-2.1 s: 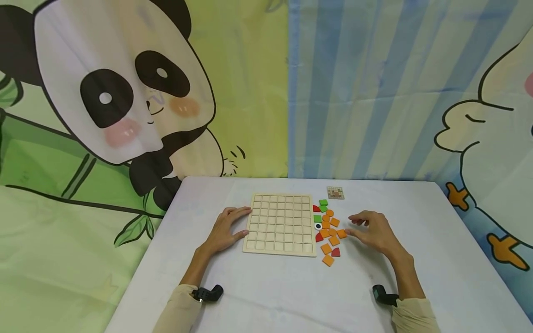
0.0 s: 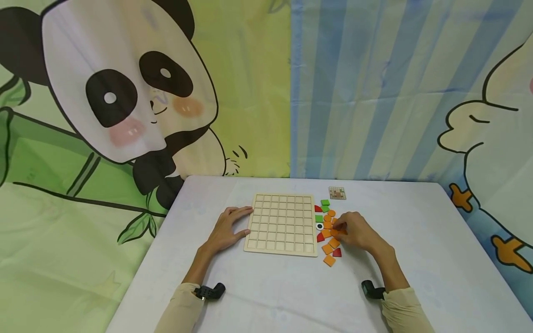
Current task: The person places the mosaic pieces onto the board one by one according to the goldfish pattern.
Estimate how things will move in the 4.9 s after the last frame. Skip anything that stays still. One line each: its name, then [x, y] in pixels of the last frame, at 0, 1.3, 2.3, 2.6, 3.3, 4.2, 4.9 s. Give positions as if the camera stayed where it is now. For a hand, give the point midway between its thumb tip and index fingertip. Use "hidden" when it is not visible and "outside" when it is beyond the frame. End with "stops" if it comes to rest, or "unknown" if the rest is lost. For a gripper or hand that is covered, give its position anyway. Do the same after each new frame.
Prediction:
orange mosaic tile: [335, 232] [331, 230] [326, 230] [326, 229] [321, 228] [311, 228] [303, 227]
right hand: [333, 234] [329, 233] [325, 233] [324, 233] [319, 233] [308, 232] [301, 230]

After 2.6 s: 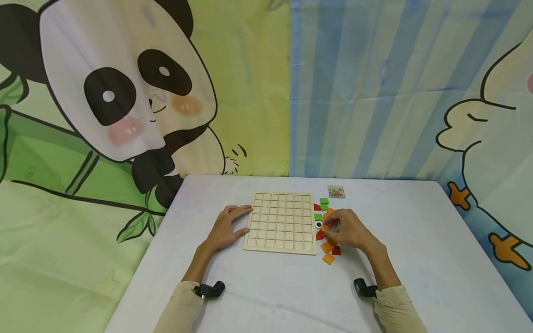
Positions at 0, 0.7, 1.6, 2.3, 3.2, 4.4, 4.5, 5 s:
orange mosaic tile: [325, 228] [320, 227] [310, 227] [303, 226] [291, 226] [276, 225] [274, 225] [269, 226]
right hand: [323, 232] [318, 231] [308, 230] [300, 228] [288, 228] [273, 227] [272, 227] [267, 227]

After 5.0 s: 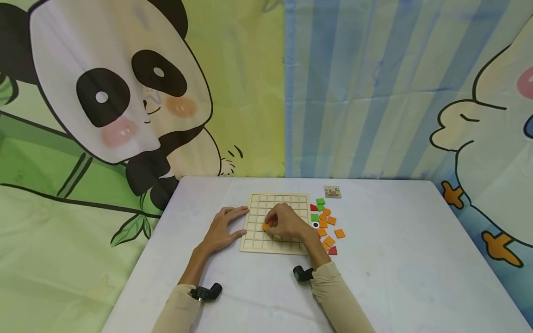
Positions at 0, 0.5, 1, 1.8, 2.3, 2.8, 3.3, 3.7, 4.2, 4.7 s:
orange mosaic tile: [266, 227] [261, 225] [257, 226] [251, 226] stops
right hand: [263, 228] [259, 227] [254, 227] [249, 227] [248, 227] [248, 227] [247, 228] [249, 227] [266, 223] [285, 219]

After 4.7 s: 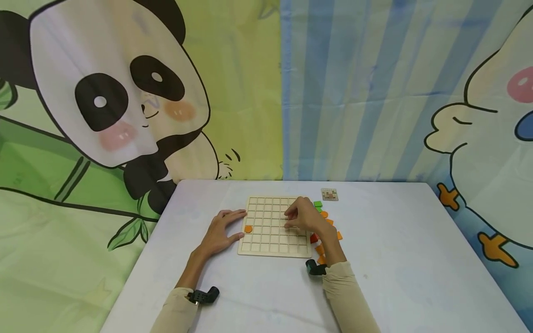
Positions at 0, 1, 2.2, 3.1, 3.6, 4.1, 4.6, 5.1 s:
right hand: [282, 222] [316, 214] [323, 215] [324, 216] [323, 216] [321, 216] [320, 215] [315, 215]

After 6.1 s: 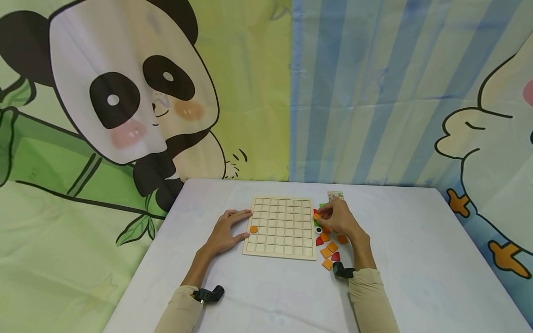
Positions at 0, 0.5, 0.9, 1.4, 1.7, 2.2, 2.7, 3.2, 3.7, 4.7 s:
orange mosaic tile: [317, 216] [312, 215] [305, 216] [298, 216] [295, 217] [290, 216] [285, 216] [280, 218] [275, 216] [265, 215]
right hand: [316, 218] [310, 217] [303, 218] [297, 218] [294, 218] [287, 218] [284, 218] [278, 219] [273, 219] [263, 216]

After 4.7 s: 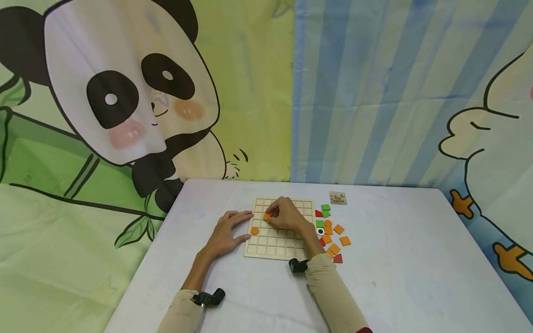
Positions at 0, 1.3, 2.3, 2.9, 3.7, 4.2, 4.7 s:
right hand: [264, 217] [255, 215] [260, 215] [276, 215] [298, 215] [314, 215] [325, 219]

